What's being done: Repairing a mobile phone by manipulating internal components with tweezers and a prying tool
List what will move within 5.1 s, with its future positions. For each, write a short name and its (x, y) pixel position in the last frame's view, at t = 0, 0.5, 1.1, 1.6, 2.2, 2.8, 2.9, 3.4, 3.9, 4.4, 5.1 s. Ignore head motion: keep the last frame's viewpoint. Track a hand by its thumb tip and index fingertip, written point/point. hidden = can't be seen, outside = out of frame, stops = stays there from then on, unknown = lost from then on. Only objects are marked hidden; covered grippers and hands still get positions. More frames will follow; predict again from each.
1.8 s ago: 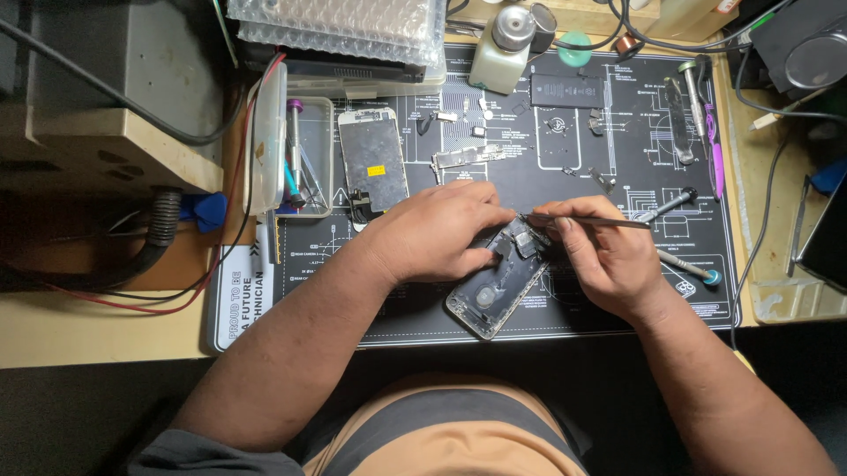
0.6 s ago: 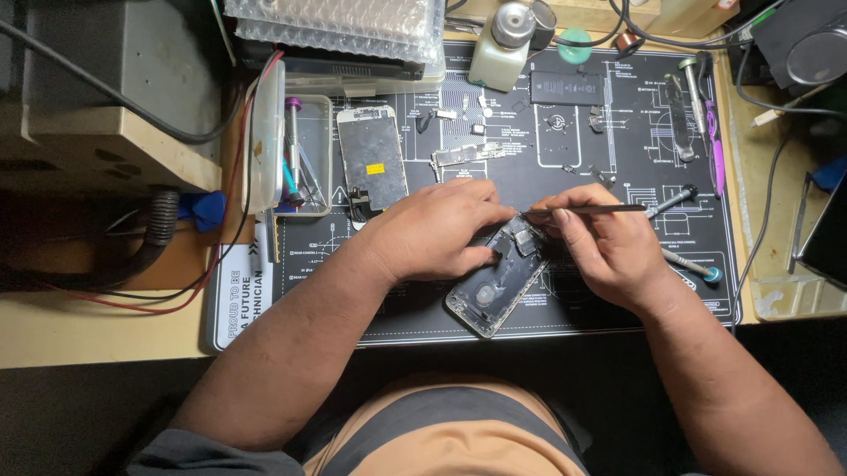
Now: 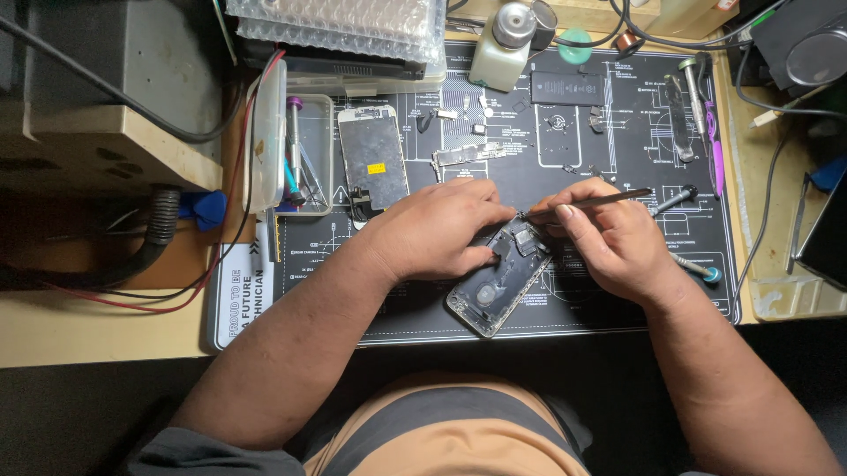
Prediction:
black tweezers: (589, 202) (599, 212) (610, 241) (613, 246) (618, 254) (620, 254) (616, 252) (616, 257) (613, 257) (611, 260) (613, 250)
left hand: (491, 258)/(511, 219) (490, 256)/(522, 212) (491, 254)/(510, 226) (496, 248)/(500, 238) (503, 242)/(493, 241) (503, 231)/(495, 232) (503, 233)/(503, 230) (498, 236)/(492, 235) (497, 238)/(499, 237) (497, 236)/(502, 236) (498, 230)/(505, 230)
right hand: (567, 208)/(560, 210) (580, 217)/(571, 212) (594, 246)/(586, 234) (596, 248)/(592, 236) (601, 256)/(593, 244) (602, 257)/(596, 249) (602, 255)/(597, 247) (599, 259)/(591, 243) (586, 252)/(587, 247) (585, 251)/(584, 249) (592, 247)/(586, 244)

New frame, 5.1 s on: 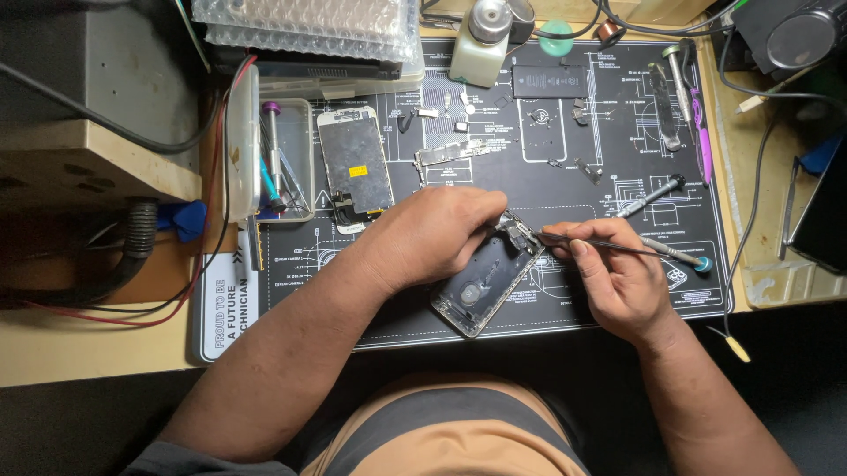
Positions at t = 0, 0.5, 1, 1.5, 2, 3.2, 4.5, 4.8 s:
black tweezers: (600, 245) (600, 257) (599, 243) (601, 253) (600, 264) (592, 262) (567, 257) (592, 216)
right hand: (578, 243)/(572, 240) (578, 249)/(577, 247) (580, 243)/(574, 242) (579, 250)/(578, 246) (572, 251)/(570, 250) (564, 256)/(563, 248) (554, 258)/(548, 246) (572, 216)/(569, 220)

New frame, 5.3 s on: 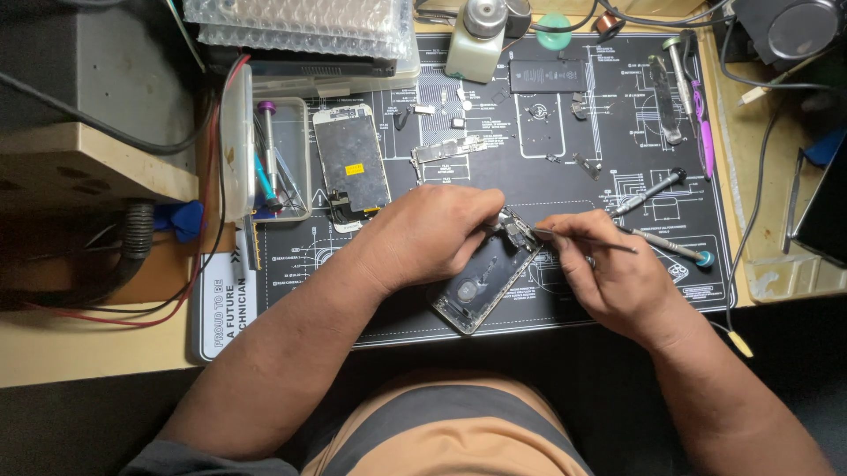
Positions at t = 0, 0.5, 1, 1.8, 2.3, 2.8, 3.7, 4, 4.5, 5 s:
black tweezers: (584, 239) (592, 202) (597, 217) (593, 217) (595, 217) (596, 217) (597, 236) (598, 224) (599, 224) (589, 237)
charging port flex cable assembly: (515, 229) (515, 229) (515, 229) (524, 238) (529, 241) (527, 241) (523, 233) (527, 239) (526, 240) (522, 234)
left hand: (478, 233)/(479, 228) (479, 234)/(480, 228) (485, 239)/(497, 226) (490, 246)/(490, 249) (487, 235)/(494, 242) (498, 232)/(500, 236) (485, 250)/(495, 252) (485, 242)/(491, 245) (489, 234)/(493, 238) (480, 247)/(487, 250)
right hand: (560, 246)/(549, 225) (565, 213)/(539, 225) (576, 223)/(545, 220) (572, 222)/(549, 225) (572, 223)/(552, 225) (574, 223)/(562, 222) (579, 243)/(562, 226) (579, 230)/(550, 222) (581, 234)/(566, 222) (564, 246)/(554, 227)

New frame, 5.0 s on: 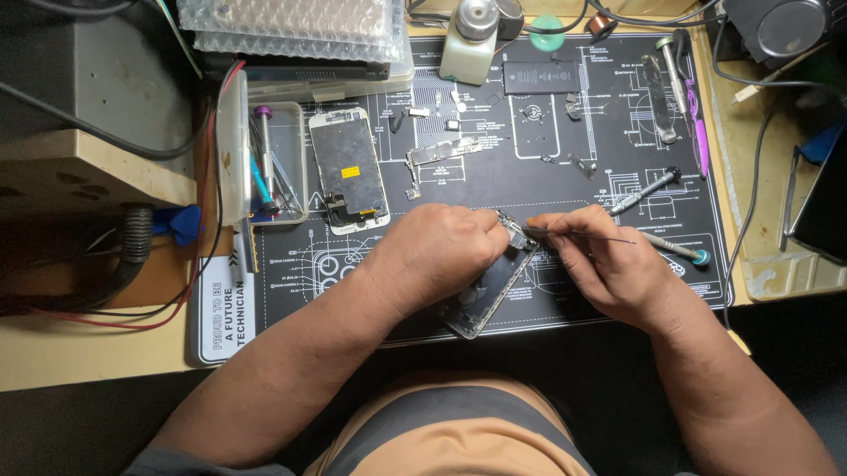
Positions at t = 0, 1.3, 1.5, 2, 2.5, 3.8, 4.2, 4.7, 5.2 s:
black tweezers: (582, 235) (581, 201) (579, 189) (586, 191) (568, 195) (607, 229) (598, 227) (590, 230) (587, 213)
right hand: (558, 246)/(548, 226) (557, 213)/(532, 220) (557, 201)/(555, 204) (562, 206)/(556, 199) (543, 203)/(539, 200) (581, 232)/(575, 225) (572, 229)/(567, 226) (572, 232)/(566, 229) (565, 215)/(562, 216)

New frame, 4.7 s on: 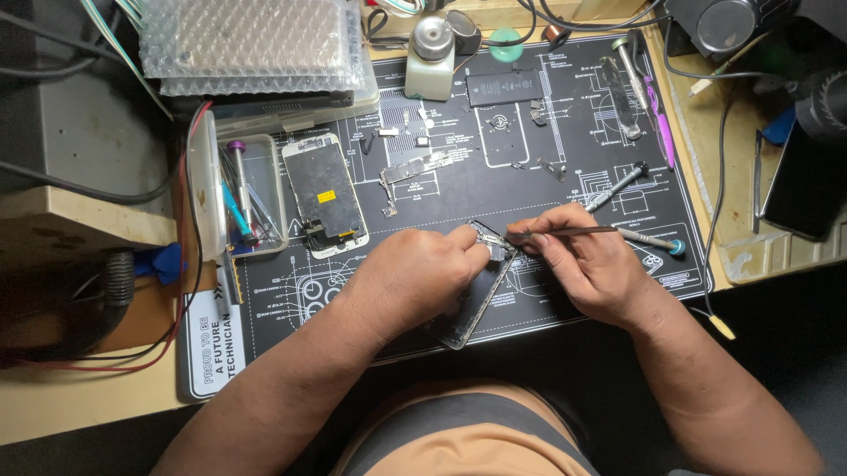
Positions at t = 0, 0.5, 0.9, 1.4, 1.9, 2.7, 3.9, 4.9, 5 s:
black tweezers: (561, 233) (557, 216) (556, 211) (590, 212) (573, 255) (562, 246) (573, 261) (563, 263) (563, 263)
charging port flex cable assembly: (494, 245) (495, 245) (493, 248) (488, 236) (463, 182) (470, 194) (489, 189) (486, 215) (486, 215)
left hand: (450, 267)/(460, 270) (450, 269)/(461, 271) (451, 271)/(460, 270) (458, 242)/(454, 247) (437, 194)/(447, 196) (441, 205)/(445, 206) (463, 210)/(472, 199) (469, 209)/(463, 209) (468, 211)/(462, 210)
right hand: (544, 236)/(539, 233) (536, 220)/(534, 221) (540, 222)/(536, 223) (573, 217)/(570, 207) (542, 254)/(544, 248) (539, 245)/(541, 247) (537, 261)/(545, 256) (538, 255)/(529, 254) (538, 255)/(529, 254)

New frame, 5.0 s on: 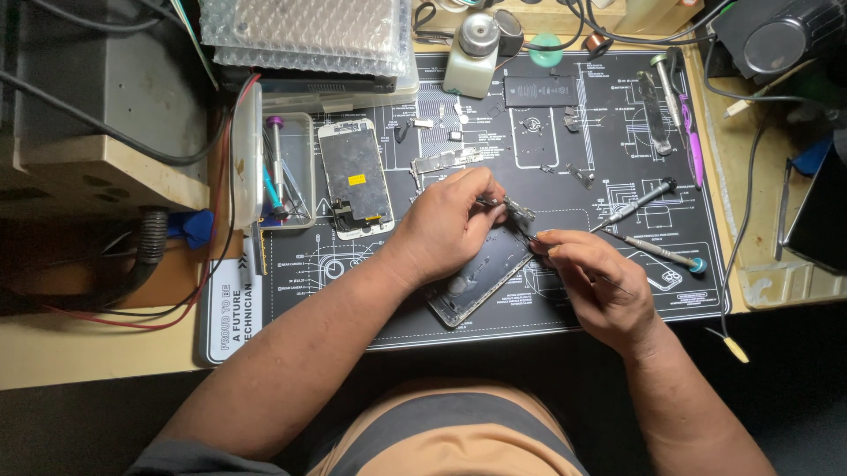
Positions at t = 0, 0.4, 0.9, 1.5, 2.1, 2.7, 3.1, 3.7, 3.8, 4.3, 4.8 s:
open phone rear housing: (479, 270) (479, 270) (479, 270) (479, 270) (479, 270) (479, 270) (474, 277) (474, 262) (476, 264) (496, 278) (474, 299)
black tweezers: (586, 267) (586, 266) (603, 262) (599, 263) (603, 261) (611, 250) (574, 243) (552, 204) (549, 206) (540, 214) (550, 220)
charging port flex cable assembly: (512, 214) (513, 215) (524, 207) (517, 183) (650, 135) (607, 156) stops
left hand: (496, 207)/(490, 206) (497, 208)/(491, 207) (511, 202)/(501, 210) (511, 180)/(506, 134) (636, 131)/(640, 138) (582, 135)/(574, 132) (462, 336)/(437, 260) (414, 274)/(419, 216) (398, 274)/(400, 217) (460, 273)/(444, 203) (460, 273)/(450, 218)
right hand: (561, 258)/(552, 255) (556, 264)/(558, 258) (574, 260)/(576, 256) (579, 267)/(573, 259) (580, 266)/(570, 258) (591, 255)/(588, 245) (569, 250)/(569, 239) (560, 255)/(558, 221) (559, 257)/(555, 223) (560, 254)/(546, 235) (564, 252)/(557, 232)

